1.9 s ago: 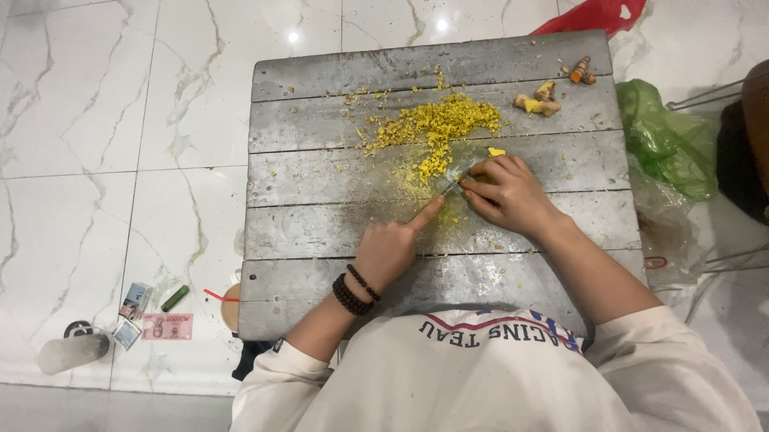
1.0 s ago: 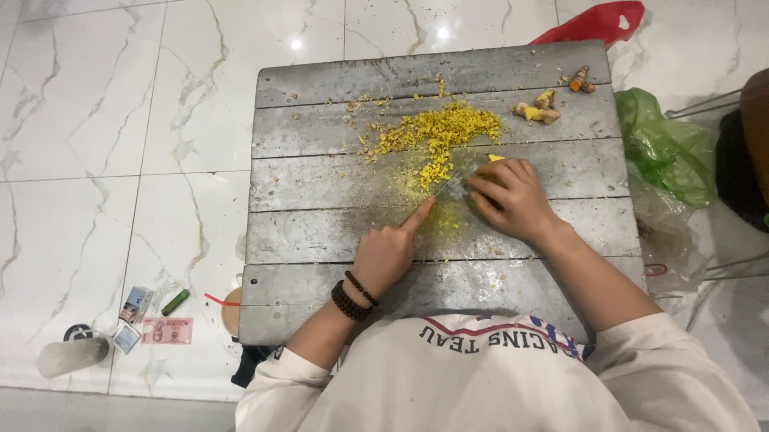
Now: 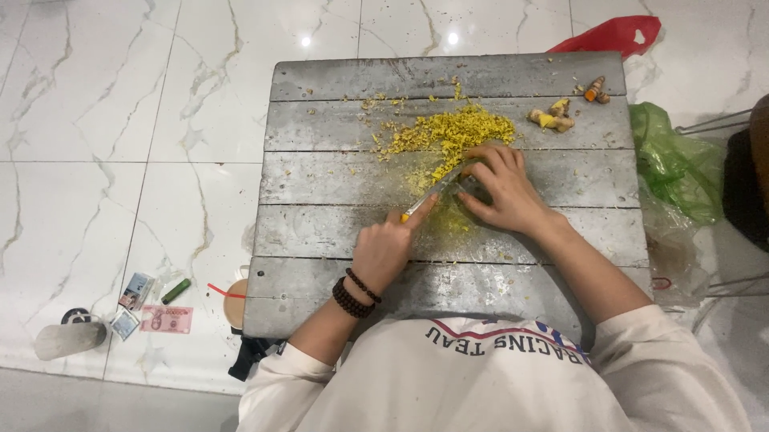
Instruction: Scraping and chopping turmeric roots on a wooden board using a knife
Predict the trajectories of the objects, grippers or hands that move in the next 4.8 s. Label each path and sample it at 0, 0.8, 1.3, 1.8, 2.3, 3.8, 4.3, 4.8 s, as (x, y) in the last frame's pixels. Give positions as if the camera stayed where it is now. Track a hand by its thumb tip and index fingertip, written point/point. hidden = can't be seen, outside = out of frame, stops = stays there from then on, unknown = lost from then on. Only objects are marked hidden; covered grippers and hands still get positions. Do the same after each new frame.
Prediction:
small knife with yellow handle: (433, 193) (399, 178) (408, 187) (391, 180) (380, 175) (391, 182) (408, 191) (410, 191)
left hand: (413, 226)/(433, 197) (387, 205)/(392, 168) (393, 214)/(405, 184) (379, 206)/(386, 174) (373, 200)/(377, 165) (381, 205)/(385, 176) (399, 211)/(408, 172) (400, 212)/(409, 174)
right hand: (459, 197)/(464, 176) (440, 180)/(434, 168) (469, 154)/(470, 148) (464, 156)/(466, 152) (432, 143)/(430, 140) (514, 158)/(514, 153) (512, 177)/(513, 166) (499, 166)/(504, 156)

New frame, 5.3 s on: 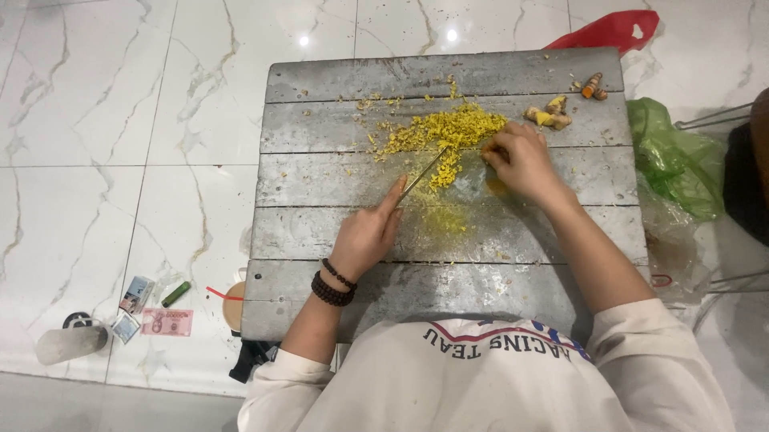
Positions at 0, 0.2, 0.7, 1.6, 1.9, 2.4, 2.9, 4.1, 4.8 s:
small knife with yellow handle: (405, 193) (408, 193) (363, 169) (415, 195) (445, 200) (450, 204) (453, 202) (450, 202) (463, 194)
peeled yellow turmeric piece: hidden hidden (516, 161) (491, 182) (476, 184) stops
left hand: (397, 214)/(404, 177) (396, 216)/(405, 179) (361, 192)/(355, 154) (402, 223)/(413, 180) (424, 234)/(445, 197) (425, 240)/(451, 204) (428, 236)/(455, 201) (419, 235)/(452, 205) (430, 230)/(459, 196)
right hand: (487, 159)/(488, 156) (485, 162)/(487, 159) (404, 138)/(398, 134) (494, 178)/(495, 174) (485, 189)/(488, 183) (478, 191)/(479, 186) stops

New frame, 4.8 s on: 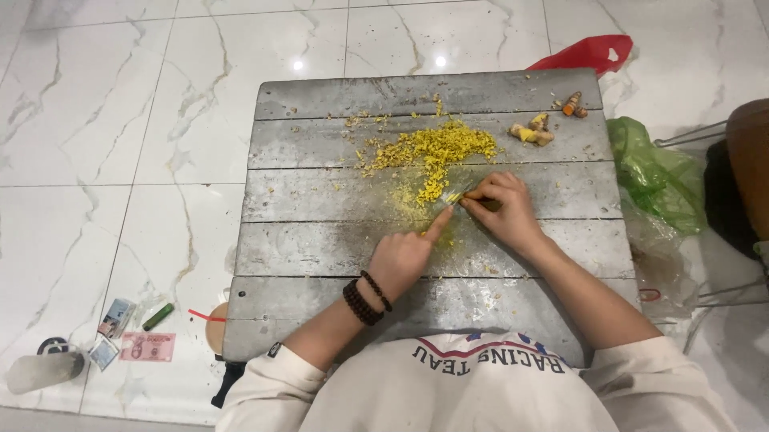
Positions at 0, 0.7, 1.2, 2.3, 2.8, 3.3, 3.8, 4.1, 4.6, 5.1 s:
small knife with yellow handle: (452, 208) (433, 213) (444, 215) (434, 213) (447, 211) (455, 209) (436, 214) (445, 212) (447, 212) (454, 205)
left hand: (421, 243)/(448, 210) (402, 257)/(430, 216) (411, 255)/(444, 218) (408, 255)/(433, 215) (422, 251)/(448, 216) (432, 247)/(456, 210) (419, 259)/(438, 217) (420, 253)/(443, 212) (419, 255)/(447, 214) (426, 247)/(451, 208)

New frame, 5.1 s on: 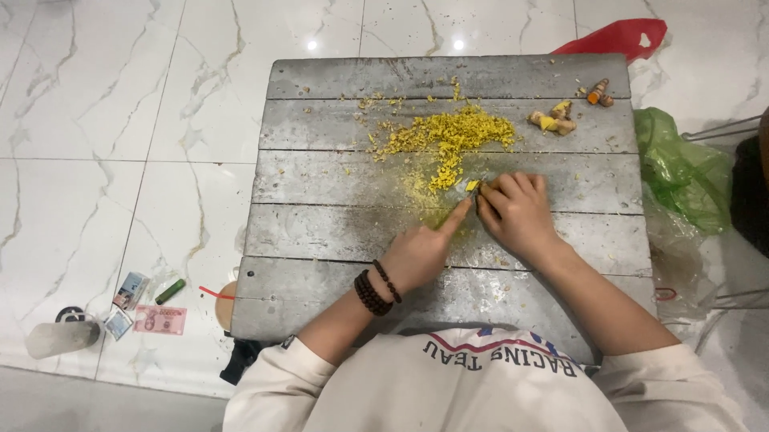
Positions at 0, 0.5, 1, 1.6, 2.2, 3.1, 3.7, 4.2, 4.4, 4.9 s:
small knife with yellow handle: (469, 198) (471, 194) (453, 199) (440, 194) (444, 199) (469, 222) (474, 223) stops
peeled yellow turmeric piece: (473, 185) (473, 185) (472, 189) (472, 189) (471, 190) (476, 204) (475, 211) (474, 211) (474, 211) (463, 222)
left hand: (438, 241)/(466, 201) (449, 236)/(470, 195) (428, 243)/(450, 199) (429, 222)/(435, 181) (432, 225)/(441, 185) (454, 241)/(463, 198) (456, 245)/(467, 202) (458, 245)/(473, 205) (459, 246)/(472, 203) (464, 249)/(471, 201)
right hand: (477, 196)/(481, 192) (477, 196)/(478, 189) (480, 197)/(482, 190) (479, 195)/(480, 188) (479, 199)/(479, 193) (484, 206)/(476, 194) (487, 219)/(470, 202) (487, 212)/(473, 202) (486, 213)/(474, 202) (470, 221)/(460, 211)

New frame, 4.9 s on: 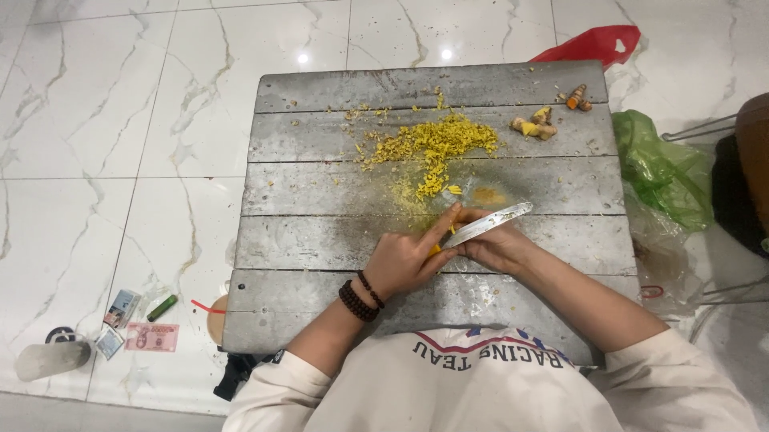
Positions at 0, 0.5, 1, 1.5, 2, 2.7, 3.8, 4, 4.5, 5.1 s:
small knife with yellow handle: (469, 232) (468, 231) (467, 230) (467, 231) (458, 221) (459, 219) (416, 219) (413, 217) (411, 218) (419, 202)
left hand: (456, 254)/(461, 207) (454, 253)/(457, 205) (450, 252)/(455, 206) (449, 253)/(461, 213) (444, 246)/(453, 205) (448, 241)/(444, 194) (410, 239)/(420, 204) (409, 236)/(415, 203) (406, 234)/(413, 205) (406, 239)/(413, 192)
right hand: (461, 227)/(451, 217) (463, 230)/(449, 219) (469, 225)/(457, 219) (467, 229)/(452, 220) (462, 229)/(456, 214) (459, 225)/(448, 212) (467, 195)/(465, 190) (451, 206)/(446, 188) (460, 197)/(459, 191) (471, 193)/(471, 191)

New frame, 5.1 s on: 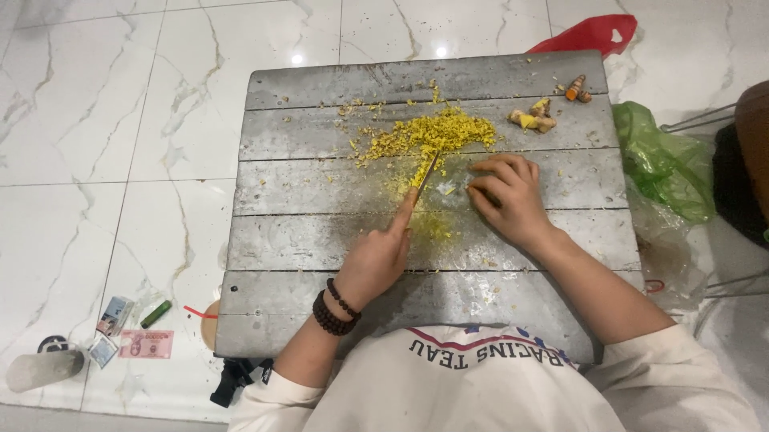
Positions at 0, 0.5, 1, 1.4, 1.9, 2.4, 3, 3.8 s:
small knife with yellow handle: (416, 198) (425, 206) (430, 196) (426, 205) (424, 207) (428, 208) (434, 204) (427, 207)
left hand: (403, 236)/(409, 188) (409, 242)/(423, 206) (418, 234)/(428, 198) (409, 242)/(422, 206) (405, 243)/(420, 208) (407, 244)/(424, 211) (407, 243)/(432, 211) (402, 243)/(424, 208)
right hand: (469, 189)/(469, 186) (460, 197)/(459, 192) (453, 195)/(457, 196) (468, 194)/(463, 185) (452, 208)/(449, 198) stops

